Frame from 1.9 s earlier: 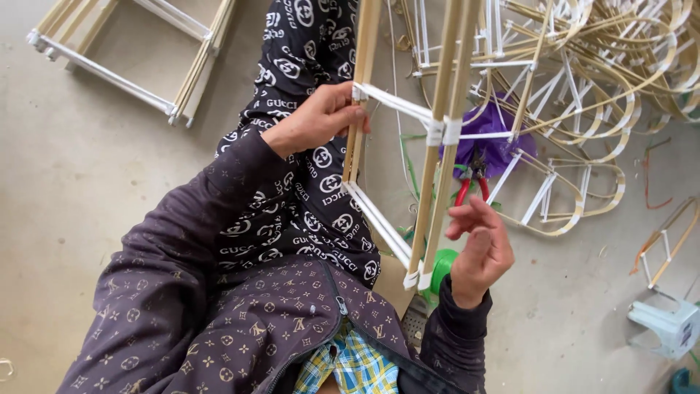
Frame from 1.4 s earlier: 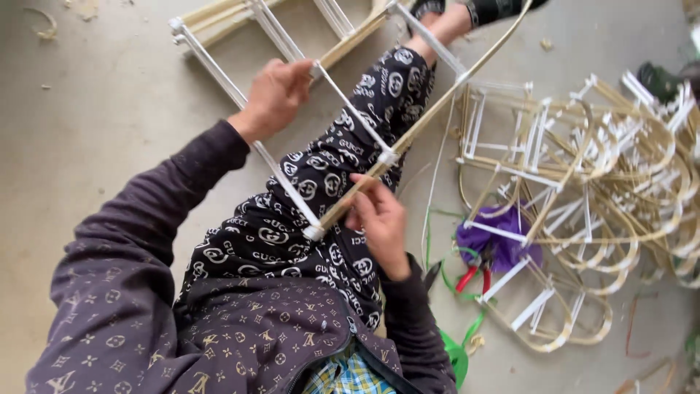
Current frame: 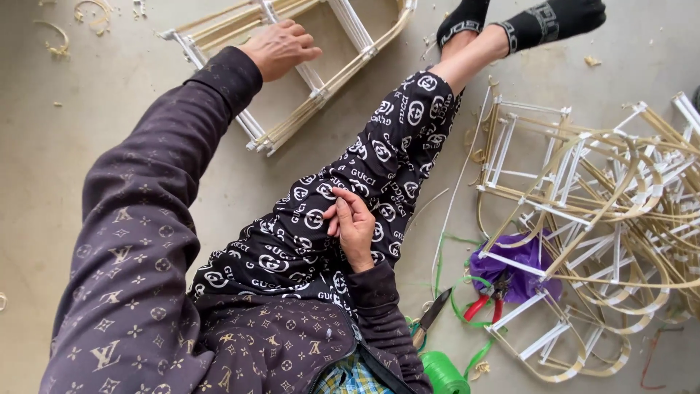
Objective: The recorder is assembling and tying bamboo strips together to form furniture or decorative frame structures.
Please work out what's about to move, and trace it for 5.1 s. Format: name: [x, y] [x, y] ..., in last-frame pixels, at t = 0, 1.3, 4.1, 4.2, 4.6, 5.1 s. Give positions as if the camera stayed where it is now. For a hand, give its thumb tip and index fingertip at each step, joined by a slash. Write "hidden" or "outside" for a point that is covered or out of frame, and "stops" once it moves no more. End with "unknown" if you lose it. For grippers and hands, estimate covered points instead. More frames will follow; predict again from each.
stack of U-shaped bamboo frames: [301, 66] [327, 166] hidden [435, 224] [456, 236] [464, 242]
green plastic ribbon strip: hidden [433, 285] [433, 285] [433, 285] [443, 285] [492, 373]
left hand: [294, 56]/[313, 54] [312, 118]/[315, 117] unknown
right hand: [341, 202]/[334, 191] [458, 267]/[465, 264] outside [470, 383]/[475, 378] [423, 270]/[420, 278] [437, 363]/[446, 357]

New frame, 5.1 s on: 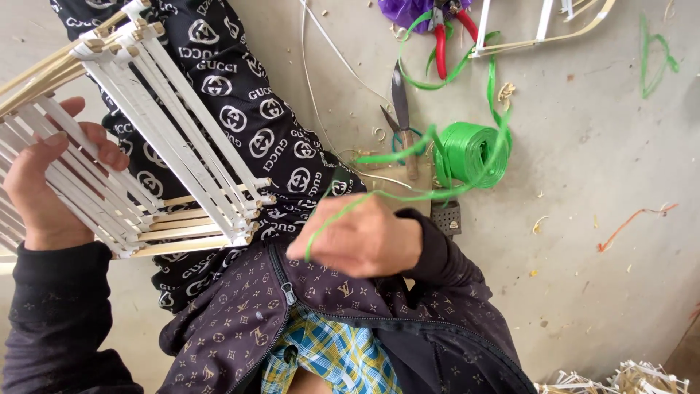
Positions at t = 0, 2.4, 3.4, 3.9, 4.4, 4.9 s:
stack of U-shaped bamboo frames: [120, 142] outside stops
green plastic ribbon strip: [377, 195] [346, 186] [199, 119] [212, 118] [628, 8] outside
right hand: [308, 249]/[298, 245] [295, 212]/[283, 206] [367, 144]/[375, 150] outside outside [510, 1]/outside

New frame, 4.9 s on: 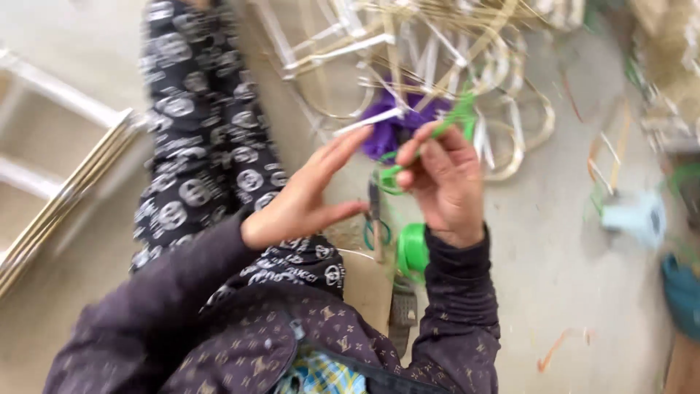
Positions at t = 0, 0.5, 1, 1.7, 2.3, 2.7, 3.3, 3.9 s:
green plastic ribbon strip: [443, 123] [209, 134] [173, 153] [196, 158] [223, 162] [231, 173] [218, 151] [205, 142]
left hand: [364, 213]/[369, 143] [224, 159]/[222, 129] [185, 192]/[164, 156] [189, 197]/[155, 163] [198, 199]/[175, 167] [190, 195]/[186, 167] [204, 196]/[194, 162] [67, 174]/[59, 151]
right hand: [434, 144]/[428, 134] [257, 154]/[248, 139] [212, 189]/[212, 183] [224, 183]/[222, 177] [229, 186]/[227, 178] [244, 182]/[241, 179] [229, 185]/[228, 177] [320, 141]/[317, 145]

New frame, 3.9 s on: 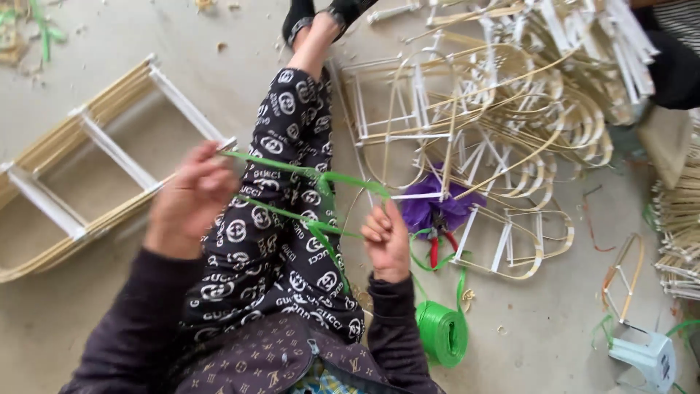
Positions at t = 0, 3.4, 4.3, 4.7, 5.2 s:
green plastic ribbon strip: [312, 175] [274, 235] [308, 172] [365, 143] [263, 158]
left hand: [212, 163]/[214, 145] [327, 174]/[339, 150] [104, 138]/[112, 136] [162, 152]/[139, 152] [145, 165]/[140, 160]
right hand: [392, 205]/[388, 207] [476, 315]/[478, 312] [373, 179]/[363, 180] [358, 155]/[345, 149] [262, 169]/[249, 163]

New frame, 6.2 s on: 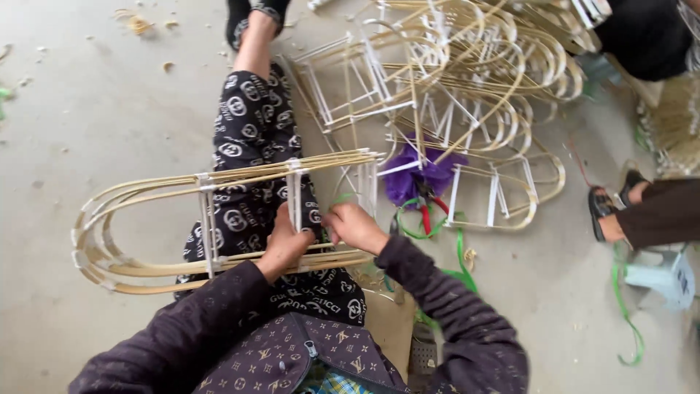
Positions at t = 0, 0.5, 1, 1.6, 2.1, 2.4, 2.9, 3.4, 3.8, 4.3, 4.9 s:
green plastic ribbon strip: [341, 200] [349, 205] [276, 190] [290, 224] [302, 222] [273, 251] [284, 255] [300, 244] [309, 257] [326, 253] [307, 244]
left hand: [310, 232]/[292, 201] [303, 248]/[290, 207] [298, 237]/[291, 216] [278, 218]/[284, 205] [286, 241]/[290, 238] [273, 234]/[278, 232] [271, 245]/[280, 240] [264, 234]/[274, 233] [289, 247]/[299, 238] [315, 245]/[327, 235] [304, 250]/[306, 245]
right hand: [325, 214]/[326, 225] [276, 215]/[274, 219] [274, 226]/[275, 213] [315, 236]/[301, 233] [315, 204]/[293, 199] [284, 233]/[278, 223] [304, 231]/[300, 230] [348, 249]/[333, 247] [333, 274]/[326, 274] [320, 225]/[307, 220] [341, 229]/[333, 220]

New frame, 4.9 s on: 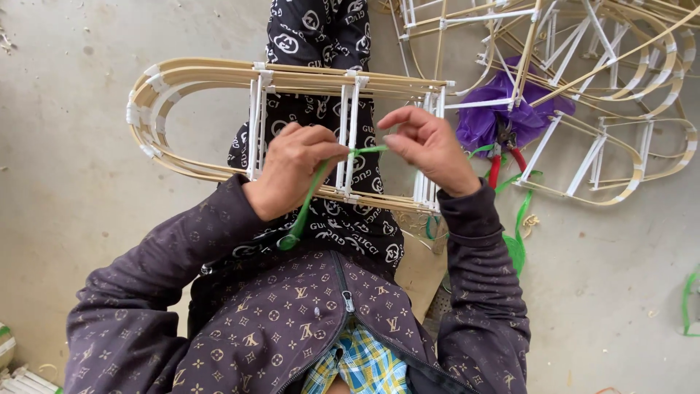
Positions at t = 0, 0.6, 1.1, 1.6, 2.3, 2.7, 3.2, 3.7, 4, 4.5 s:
green plastic ribbon strip: [345, 153] [363, 158] [374, 122] [375, 121] [368, 130] [359, 105] [359, 96] [363, 118] [368, 108] [365, 103]
left hand: [339, 161]/[343, 154] [358, 162]/[360, 152] [363, 137]/[365, 136] [355, 119]/[368, 127] [345, 133]/[346, 120] [323, 116]/[334, 122] [322, 107]/[333, 109] [354, 116]/[359, 107] [341, 135]/[345, 115] [340, 123]/[341, 115]
right hand: [389, 143]/[382, 130] [381, 143]/[373, 126] [354, 142]/[353, 132] [359, 134]/[355, 135] [351, 135]/[351, 130] [358, 106]/[359, 111] [358, 109]/[355, 112] [352, 121]/[347, 113] stops

